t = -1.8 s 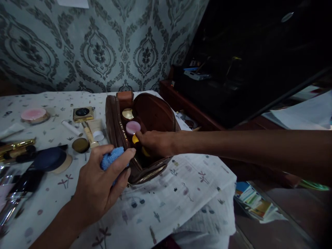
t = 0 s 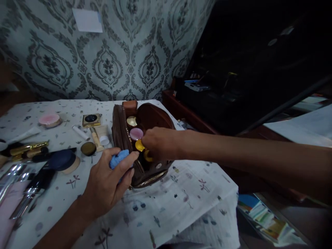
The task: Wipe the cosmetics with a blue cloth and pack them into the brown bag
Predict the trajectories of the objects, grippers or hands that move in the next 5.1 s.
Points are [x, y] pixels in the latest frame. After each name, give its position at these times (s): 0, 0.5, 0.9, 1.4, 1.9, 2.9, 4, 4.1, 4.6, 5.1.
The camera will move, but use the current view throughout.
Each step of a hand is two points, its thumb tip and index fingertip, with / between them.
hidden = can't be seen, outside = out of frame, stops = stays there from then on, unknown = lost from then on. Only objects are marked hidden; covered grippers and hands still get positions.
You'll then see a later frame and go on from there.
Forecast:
blue cloth: [119, 159] [120, 157] [105, 169] [67, 158] [67, 163] [55, 164] hidden hidden hidden [1, 149]
dark red bottle with white cap: hidden outside outside outside outside outside outside outside outside [9, 134]
left hand: [127, 166]/[136, 154] [128, 167]/[137, 152] [103, 172]/[106, 158] [72, 157]/[69, 149] [76, 160]/[74, 152] [60, 158]/[59, 170] outside outside outside [29, 141]/[6, 138]
right hand: [151, 153]/[149, 151] [154, 126]/[151, 130] [147, 171]/[139, 171] [81, 215]/[76, 221] [89, 183]/[84, 174] [82, 193]/[77, 181] [84, 189]/[80, 186] [84, 189]/[81, 187] [88, 190]/[81, 190] [84, 188]/[83, 177]

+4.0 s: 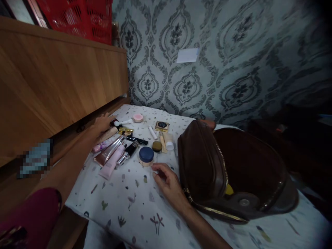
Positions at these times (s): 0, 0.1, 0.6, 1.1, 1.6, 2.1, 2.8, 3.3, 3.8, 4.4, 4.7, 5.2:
blue cloth: hidden hidden hidden [131, 125] [148, 150] hidden hidden hidden [135, 123] [138, 136] [140, 144] [132, 146]
round pink-lidded compact: [138, 118] [138, 118] [138, 118] [138, 118] [138, 118] [138, 118] [138, 118] [140, 117] [144, 119] [140, 139] [145, 141] [137, 150]
powder jar with navy lid: [146, 156] [146, 156] [146, 156] [146, 156] [146, 156] [146, 156] [146, 156] [145, 152] [156, 151] stops
dark red bottle with white cap: [114, 123] [114, 124] [115, 119] [135, 119] [154, 146] [143, 131] [129, 123] [120, 118] stops
left hand: [110, 124]/[116, 117] [111, 124]/[118, 120] [117, 117]/[113, 117] [142, 126]/[132, 121] [160, 152]/[148, 146] [143, 136]/[142, 130] [131, 116]/[127, 112] [143, 120]/[139, 116] [143, 122]/[142, 117] [142, 145]/[140, 135] [149, 149]/[144, 137] [137, 159]/[137, 146]
right hand: [154, 173]/[151, 170] [154, 173]/[151, 171] [155, 177]/[152, 173] [156, 173]/[156, 164] [170, 167]/[160, 155] [163, 166]/[157, 159] [159, 169]/[155, 164] [141, 159]/[147, 145] [151, 156]/[158, 143] [149, 155]/[158, 144] [151, 155]/[159, 144] [151, 157]/[159, 145]

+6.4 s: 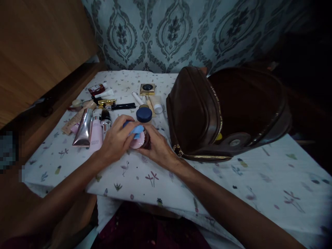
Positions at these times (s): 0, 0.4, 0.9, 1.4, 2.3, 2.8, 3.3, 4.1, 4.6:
blue cloth: [136, 129] [128, 131] [130, 132] [125, 142] [131, 129] [122, 134] [123, 141] [124, 135] [123, 137]
left hand: [133, 131]/[140, 126] [127, 131]/[130, 128] [132, 132]/[139, 128] [125, 147]/[133, 152] [126, 130]/[136, 125] [126, 134]/[125, 131] [127, 140]/[130, 136] [129, 134]/[134, 130] [132, 132]/[134, 128]
right hand: [134, 148]/[135, 128] [134, 149]/[136, 128] [133, 150]/[133, 128] [134, 148]/[138, 127] [132, 149]/[133, 128] [130, 147]/[141, 125] [130, 150]/[138, 124] [132, 153]/[135, 128] [147, 132]/[139, 120]

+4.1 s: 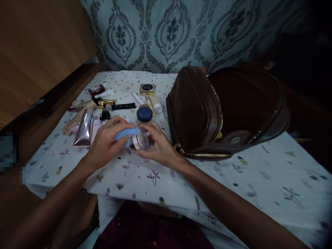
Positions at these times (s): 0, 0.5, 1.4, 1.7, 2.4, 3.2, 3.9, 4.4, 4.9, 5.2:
blue cloth: [126, 135] [124, 136] [124, 129] [136, 134] [135, 135] [131, 145] [128, 150] [135, 140] [145, 125] [191, 120]
round pink-lidded compact: [141, 139] [140, 132] [143, 132] [149, 130] [149, 127] [145, 133] [141, 131] [140, 123] [190, 80] hidden
left hand: [131, 134]/[136, 130] [133, 131]/[135, 127] [134, 131]/[134, 121] [139, 141]/[150, 129] [135, 137]/[143, 124] [139, 135]/[140, 128] [135, 130]/[136, 128] unknown
right hand: [134, 152]/[136, 127] [148, 131]/[140, 120] [138, 139]/[140, 126] [148, 129]/[145, 128] [157, 121]/[145, 122] [137, 144]/[147, 116] [135, 143]/[136, 131] [133, 139]/[133, 122] [184, 112]/[172, 86] [223, 96]/[218, 78]

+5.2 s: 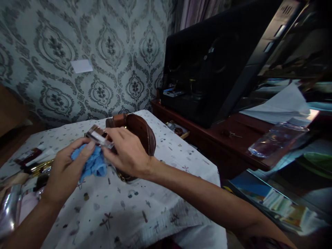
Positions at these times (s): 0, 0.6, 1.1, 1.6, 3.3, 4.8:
blue cloth: [92, 163] [115, 160] [108, 164] [107, 165] [110, 166] [110, 167]
round pink-lidded compact: [100, 137] [123, 126] [130, 127] hidden [126, 129] [126, 129]
brown leather cosmetics bag: [134, 136] [132, 147] stops
left hand: [98, 140]/[97, 140] [117, 153]/[124, 147] [112, 155]/[119, 149] stops
right hand: [103, 146]/[102, 136] [127, 123]/[130, 125] [132, 126]/[134, 123] [131, 125]/[130, 123] unknown

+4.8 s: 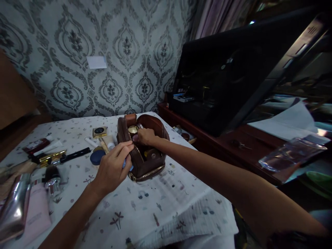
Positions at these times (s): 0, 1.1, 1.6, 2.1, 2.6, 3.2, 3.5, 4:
blue cloth: [127, 165] [126, 165] [126, 165] [126, 165] [126, 165] [126, 165] [123, 164] [97, 163]
left hand: [128, 154]/[135, 149] [127, 154]/[134, 149] [128, 154]/[135, 149] [128, 155]/[135, 148] [128, 155]/[135, 148] [128, 155]/[135, 148] [128, 154]/[136, 147] [99, 157]/[107, 153]
right hand: [134, 139]/[138, 135] [139, 132]/[140, 125] [141, 129]/[141, 124] [135, 134]/[134, 132] [142, 131]/[141, 129] [141, 126]/[141, 123] [140, 114]/[137, 110] [127, 153]/[121, 152]

